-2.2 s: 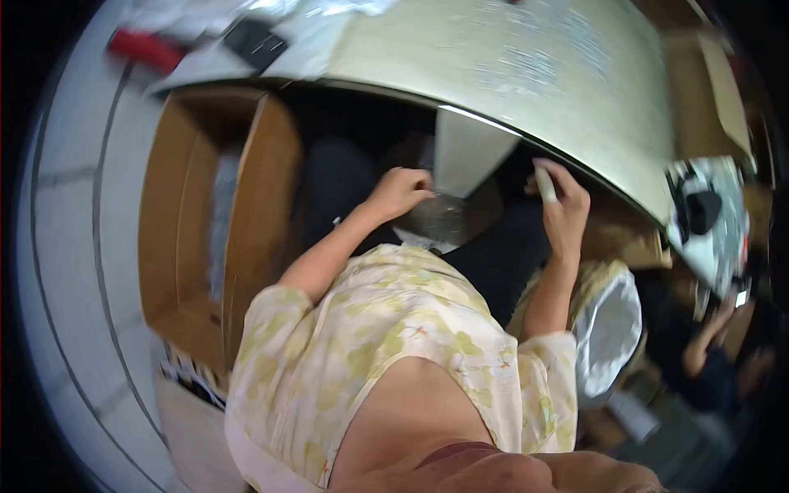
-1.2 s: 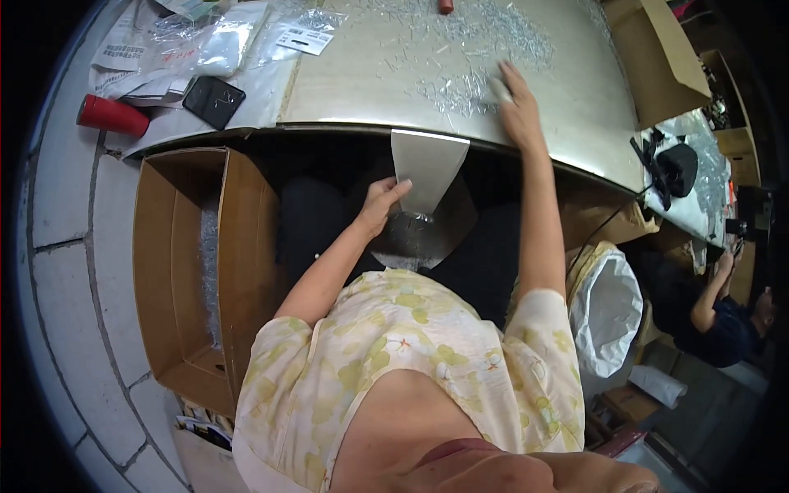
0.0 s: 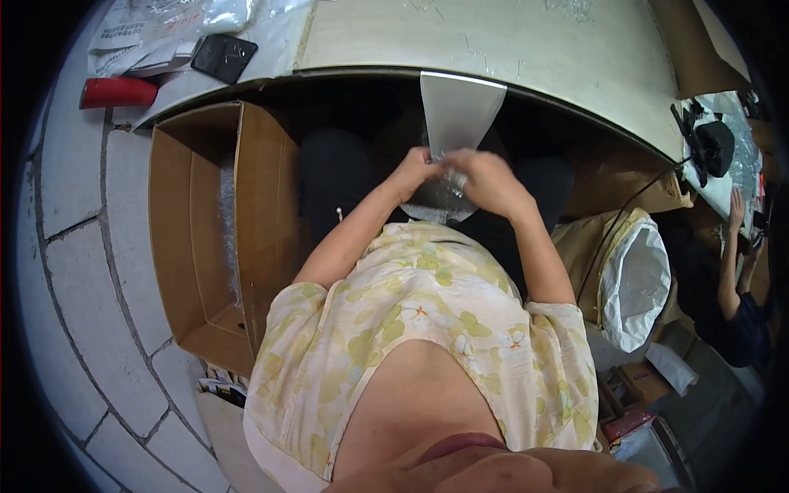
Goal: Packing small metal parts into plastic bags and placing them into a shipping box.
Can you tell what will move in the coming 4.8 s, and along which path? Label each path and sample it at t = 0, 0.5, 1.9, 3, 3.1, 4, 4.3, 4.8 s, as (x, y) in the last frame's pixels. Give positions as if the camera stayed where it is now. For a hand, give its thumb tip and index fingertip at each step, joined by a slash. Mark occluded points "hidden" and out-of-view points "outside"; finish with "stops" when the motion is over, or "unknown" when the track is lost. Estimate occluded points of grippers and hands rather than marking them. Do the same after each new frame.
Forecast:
small clear plastic bag: (446, 184) (450, 179) (450, 179) (447, 195) (444, 197) (533, 150) (569, 91) (505, 103)
bunch of small metal pins: (451, 182) (454, 169) (448, 173) (447, 196) (446, 197) (543, 158) (578, 99) (510, 105)
left hand: (447, 174)/(451, 166) (450, 185)/(460, 168) (430, 184)/(446, 167) (447, 181)/(452, 178) (444, 174)/(455, 178) (531, 146)/(535, 131) (532, 115)/(539, 124) (492, 87)/(503, 79)
right hand: (467, 172)/(449, 154) (431, 8)/outside (456, 58)/(449, 33) (460, 165)/(450, 150) (473, 152)/(466, 135) (555, 145)/(556, 135) (588, 83)/(590, 81) (530, 95)/(530, 94)

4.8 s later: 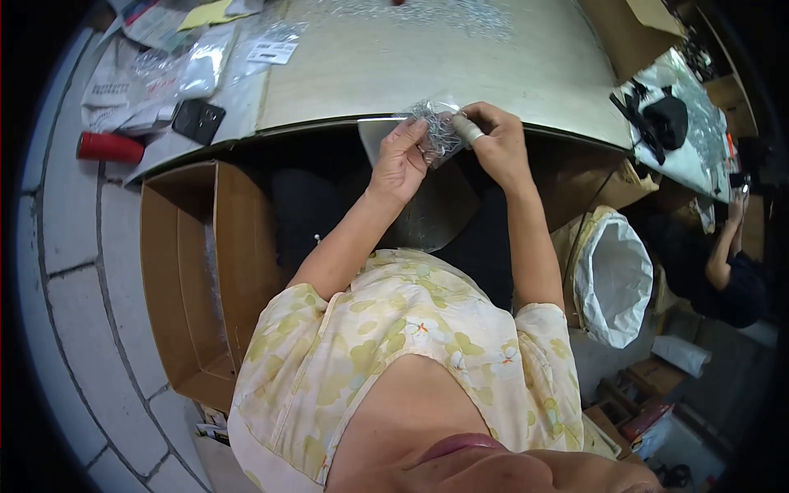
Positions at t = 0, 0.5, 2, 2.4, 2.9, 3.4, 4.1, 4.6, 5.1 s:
small clear plastic bag: (435, 132) (343, 136) (402, 115) (576, 114) (619, 99) stops
small clear plastic bag: hidden hidden hidden hidden hidden hidden (257, 84) (282, 87) (296, 112)
bunch of small metal pins: (435, 133) (349, 135) (406, 122) (573, 117) hidden hidden hidden hidden hidden
bunch of small metal pins: hidden hidden hidden hidden hidden (463, 10) (464, 29) (479, 40) (427, 21)
left hand: (420, 121)/(431, 111) (342, 138)/(353, 118) (364, 143)/(395, 154) (390, 169)/(404, 172) (366, 161)/(375, 155) (255, 112)/(233, 104) (285, 107)/(271, 93) (295, 124)/(286, 104) (290, 133)/(287, 119)
right hand: (455, 119)/(457, 119) (362, 118)/(364, 117) (426, 97)/(430, 106) (586, 107)/(590, 109) (620, 90)/(623, 81) (494, 5)/outside (487, 21)/(492, 17) (510, 21)/(510, 5) (451, 31)/(458, 21)

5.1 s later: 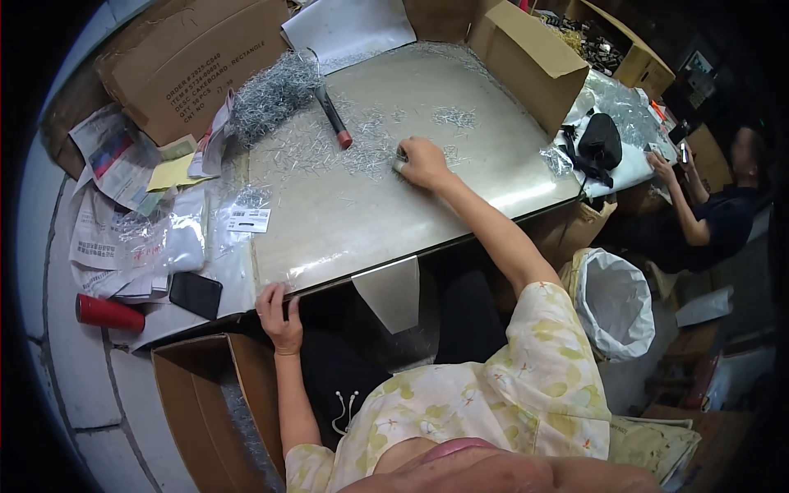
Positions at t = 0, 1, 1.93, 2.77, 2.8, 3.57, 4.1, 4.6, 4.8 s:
small clear plastic bag: (290, 277) (352, 304) (418, 364) (409, 335) (409, 334) (408, 326) (409, 334) (411, 345) (407, 337)
bunch of small metal pins: (375, 155) (390, 205) (390, 205) (390, 205) (390, 205) (375, 234) (409, 329) stops
left hand: (290, 297)/(284, 286) (328, 284)/(338, 297) (407, 356)/(407, 354) (392, 327)/(383, 313) (391, 325)/(381, 310) (363, 304)/(398, 311) (366, 311)/(413, 307) (406, 341)/(409, 320) (405, 345)/(408, 321)
right hand: (399, 159)/(401, 147) (358, 287)/(360, 275) (417, 354)/(409, 341) (427, 289)/(423, 280) (428, 265)/(424, 253) (377, 228)/(375, 204) (423, 277)/(404, 264) (420, 336)/(403, 326) (419, 314)/(405, 303)

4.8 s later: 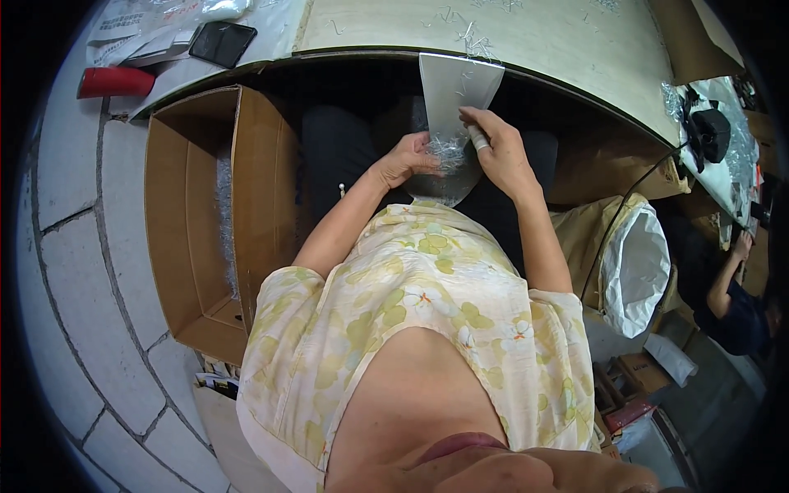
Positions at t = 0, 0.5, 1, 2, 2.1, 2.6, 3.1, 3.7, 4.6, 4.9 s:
small clear plastic bag: (445, 154) (442, 172) (445, 153) (658, 104) (661, 103) stops
small clear plastic bag: hidden hidden hidden hidden hidden hidden (283, 0) (305, 17) (312, 14) (299, 9)
bunch of small metal pins: (445, 150) (442, 169) (446, 153) (654, 106) (658, 106) hidden hidden hidden hidden hidden
left hand: (439, 161)/(452, 140) (447, 160)/(450, 148) (437, 114)/(462, 129) (438, 129)/(449, 129) (445, 129)/(455, 128) (419, 124)/(428, 120) (320, 16)/outside (338, 49)/(329, 26) (346, 43)/(346, 28) (340, 23)/(343, 26)
right hand: (473, 134)/(463, 114) (457, 150)/(445, 136) (461, 144)/(461, 129) (667, 107)/(670, 108) (671, 110)/(675, 111) (674, 102)/(683, 99) (449, 7)/outside outside (502, 36)/(500, 20) (479, 97)/(477, 80)

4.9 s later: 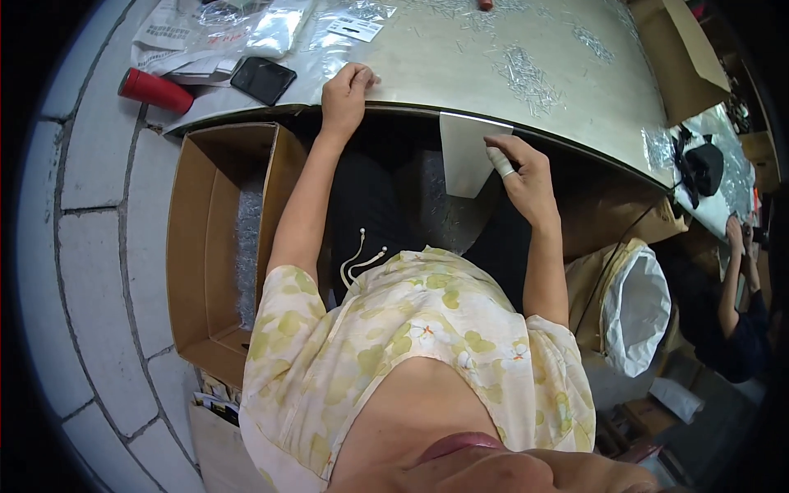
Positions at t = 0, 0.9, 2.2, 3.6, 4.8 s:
small clear plastic bag: (338, 59) (444, 231) (464, 201) (465, 211) (459, 231)
bunch of small metal pins: (526, 79) (526, 79) (464, 190) (465, 210) (460, 230)
left hand: (373, 77)/(375, 79) (438, 216)/(436, 213) (430, 161)/(474, 179) (454, 221)/(469, 202) (462, 206)/(471, 214)
right hand: (491, 151)/(489, 136) (462, 227)/(464, 224) (514, 160)/(502, 139) (502, 85)/(493, 63) (478, 176)/(475, 168)

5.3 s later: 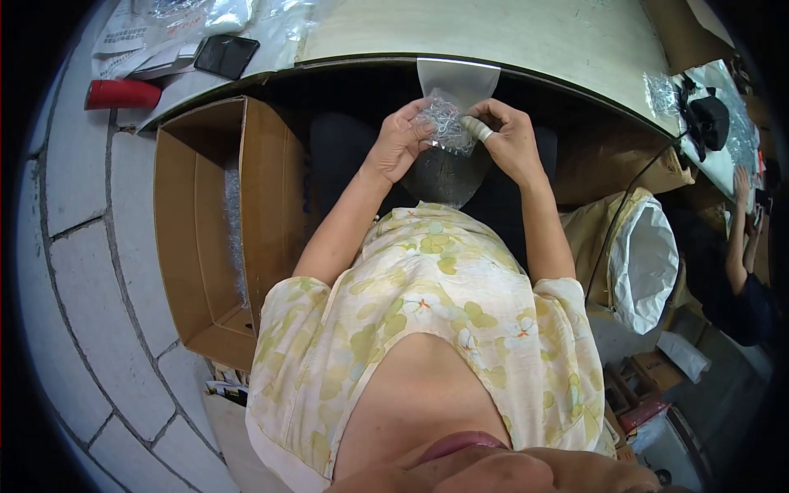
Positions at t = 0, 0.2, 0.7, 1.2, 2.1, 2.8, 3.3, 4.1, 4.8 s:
small clear plastic bag: (448, 124) (436, 119) (404, 116) (395, 114) (400, 117) (402, 117) (414, 128) (398, 120) (572, 71)
bunch of small metal pins: (449, 127) (435, 117) (404, 116) (396, 115) (402, 119) (405, 118) (413, 125) (401, 122) (571, 75)
left hand: (435, 120)/(443, 101) (418, 109)/(425, 94) (399, 101)/(422, 91) (385, 102)/(411, 92) (386, 102)/(409, 91) (393, 104)/(411, 96) (411, 123)/(429, 99) (396, 110)/(410, 90) (406, 121)/(431, 115)
right hand: (464, 126)/(466, 119) (462, 114)/(467, 91) (425, 134)/(417, 104) (418, 133)/(413, 95) (436, 96)/(430, 87) (425, 104)/(429, 112) (436, 111)/(433, 105) (418, 105)/(421, 108) (588, 66)/(589, 71)

